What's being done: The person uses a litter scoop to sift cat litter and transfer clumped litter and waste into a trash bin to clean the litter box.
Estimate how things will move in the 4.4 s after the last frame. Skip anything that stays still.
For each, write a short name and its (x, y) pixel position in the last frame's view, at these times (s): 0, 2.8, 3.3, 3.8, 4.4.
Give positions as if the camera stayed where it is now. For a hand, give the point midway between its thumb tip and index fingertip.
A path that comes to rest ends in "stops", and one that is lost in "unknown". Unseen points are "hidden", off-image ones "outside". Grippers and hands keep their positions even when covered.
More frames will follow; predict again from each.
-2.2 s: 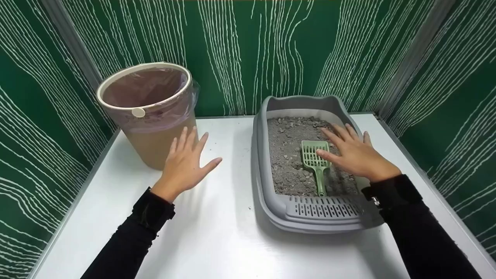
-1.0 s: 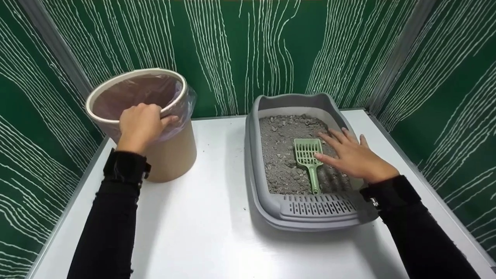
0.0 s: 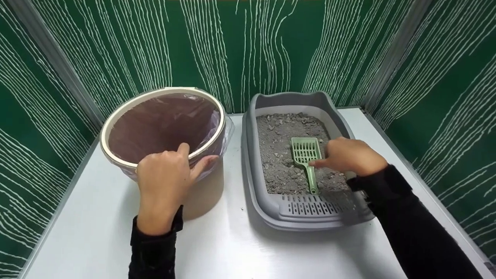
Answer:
green slotted litter scoop: (307, 157) (328, 171) (315, 156) (314, 152) (317, 151)
right hand: (329, 167) (350, 160) (339, 154) (332, 154) (331, 153)

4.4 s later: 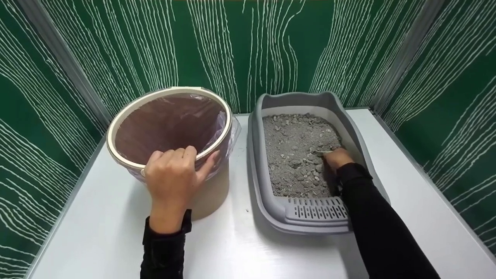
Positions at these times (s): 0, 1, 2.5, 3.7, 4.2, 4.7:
green slotted litter scoop: (324, 153) (323, 131) (320, 129) (320, 128) (317, 127) hidden
right hand: (338, 155) (338, 143) (337, 138) stops

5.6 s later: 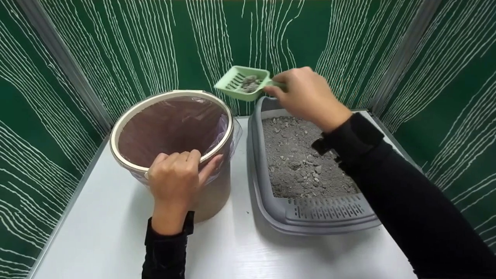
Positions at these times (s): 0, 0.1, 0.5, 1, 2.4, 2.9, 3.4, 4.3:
beige trash bin with plastic liner: (176, 150) (178, 150) (192, 152) (200, 154) stops
green slotted litter scoop: (248, 84) (240, 87) (219, 102) (208, 120) (334, 187) (318, 181) (312, 167) (311, 157)
left hand: (215, 162) (217, 163) (231, 168) (242, 172) stops
right hand: (279, 91) (272, 94) (254, 109) (243, 113) (345, 184) (348, 179) (340, 168) (328, 163)

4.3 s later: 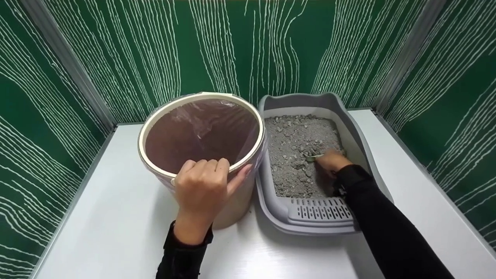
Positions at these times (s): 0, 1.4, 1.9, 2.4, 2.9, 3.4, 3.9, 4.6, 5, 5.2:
green slotted litter scoop: (315, 157) (319, 133) (318, 132) (321, 131) (321, 133) (320, 130) stops
right hand: (331, 163) (335, 141) (335, 142) (342, 141) (342, 141) (341, 140) (339, 138) stops

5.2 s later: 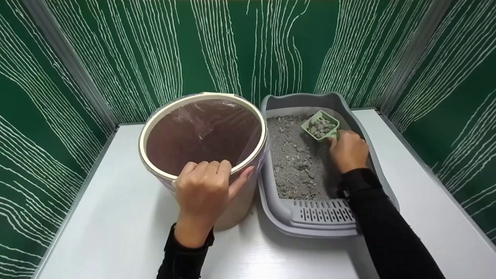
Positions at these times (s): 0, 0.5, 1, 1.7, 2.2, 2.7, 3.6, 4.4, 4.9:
green slotted litter scoop: (322, 127) (322, 125) (322, 127) (323, 117) (311, 93) (252, 97) (223, 122) (324, 165) (313, 190)
right hand: (344, 137) (343, 136) (344, 138) (343, 128) (338, 99) (285, 100) (257, 119) (337, 163) (329, 190)

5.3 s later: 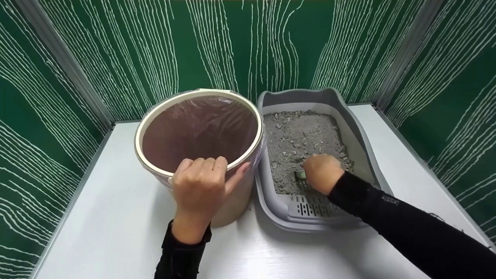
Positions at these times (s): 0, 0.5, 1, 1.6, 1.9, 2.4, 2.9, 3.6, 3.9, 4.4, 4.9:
green slotted litter scoop: (301, 176) (302, 163) (303, 154) (307, 136) (310, 128) (306, 128) (306, 125) (307, 128) (307, 125) (305, 124) (311, 126)
right hand: (329, 175) (329, 164) (322, 159) (321, 147) (325, 140) (323, 136) (324, 135) (326, 138) (327, 131) (325, 133) (332, 136)

